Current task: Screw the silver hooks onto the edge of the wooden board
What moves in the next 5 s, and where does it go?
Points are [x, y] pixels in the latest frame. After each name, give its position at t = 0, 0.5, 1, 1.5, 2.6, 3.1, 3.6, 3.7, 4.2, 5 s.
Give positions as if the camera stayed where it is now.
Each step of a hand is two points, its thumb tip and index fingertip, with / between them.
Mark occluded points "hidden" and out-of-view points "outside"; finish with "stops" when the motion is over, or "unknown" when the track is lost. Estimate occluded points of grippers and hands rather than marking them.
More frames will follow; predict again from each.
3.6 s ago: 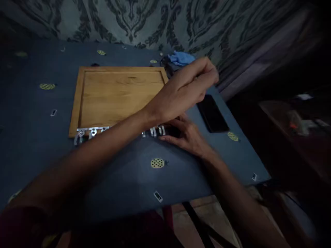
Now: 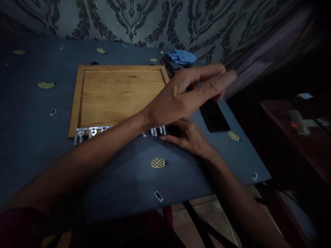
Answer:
left hand: [259, 58]/[210, 103] [236, 72]/[211, 109] [254, 36]/[201, 97] [263, 31]/[204, 95] [253, 27]/[198, 95] [259, 46]/[205, 102] [251, 44]/[206, 93] [270, 41]/[207, 100] [265, 65]/[209, 103] [220, 52]/[202, 90]

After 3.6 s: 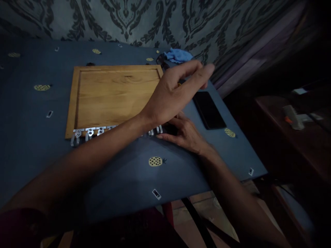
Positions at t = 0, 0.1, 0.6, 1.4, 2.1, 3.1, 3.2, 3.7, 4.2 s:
left hand: [238, 42]/[199, 91] [254, 39]/[200, 97] [251, 62]/[201, 101] [210, 51]/[194, 88] [220, 58]/[199, 87] [224, 13]/[199, 78] [222, 7]/[201, 76] [228, 42]/[200, 90] [222, 53]/[202, 92]

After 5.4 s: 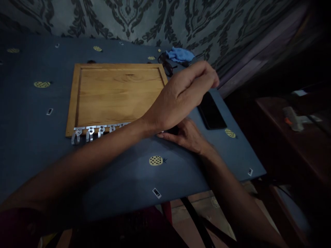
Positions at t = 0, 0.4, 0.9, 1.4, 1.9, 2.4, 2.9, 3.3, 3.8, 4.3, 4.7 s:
left hand: [218, 69]/[213, 90] [225, 69]/[212, 94] [197, 19]/[199, 41] [224, 41]/[200, 74] [221, 56]/[206, 80] [239, 59]/[220, 90] [258, 37]/[213, 90] [251, 45]/[213, 91] [211, 73]/[218, 82] [254, 71]/[216, 94] [230, 85]/[221, 98]

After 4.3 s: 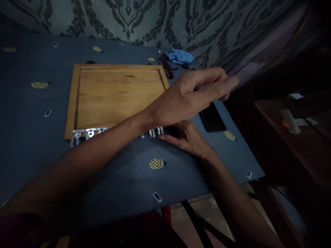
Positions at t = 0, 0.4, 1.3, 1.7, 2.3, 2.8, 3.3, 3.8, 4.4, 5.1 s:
yellow and black screwdriver: hidden hidden [168, 83] [158, 93] [162, 103] [166, 89] [168, 90] [168, 92] hidden hidden
left hand: [257, 77]/[218, 99] [232, 91]/[224, 103] [210, 61]/[205, 81] [191, 33]/[187, 47] [187, 70]/[185, 75] [197, 73]/[191, 82] [194, 77]/[193, 87] [195, 77]/[192, 88] [207, 82]/[204, 95] [216, 80]/[201, 85]
right hand: [158, 137]/[157, 127] [158, 137]/[157, 125] [158, 138]/[155, 123] [166, 126]/[161, 111] [167, 123]/[162, 117] [158, 142]/[154, 121] [158, 138]/[155, 123] stops

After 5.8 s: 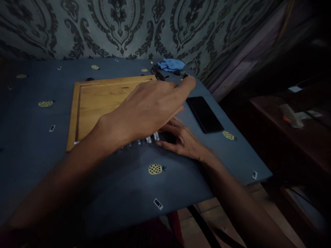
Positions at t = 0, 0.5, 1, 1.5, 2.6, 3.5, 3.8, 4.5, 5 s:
left hand: [179, 106]/[181, 102] [174, 108]/[177, 108] [169, 106]/[171, 103] unknown

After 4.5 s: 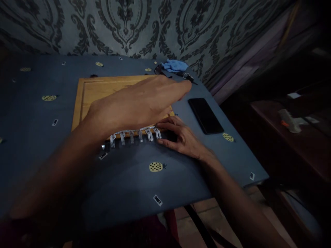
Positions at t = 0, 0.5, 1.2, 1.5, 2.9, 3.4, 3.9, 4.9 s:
yellow and black screwdriver: hidden [157, 117] [176, 102] [171, 99] [174, 94] [178, 100] [177, 103] [172, 106]

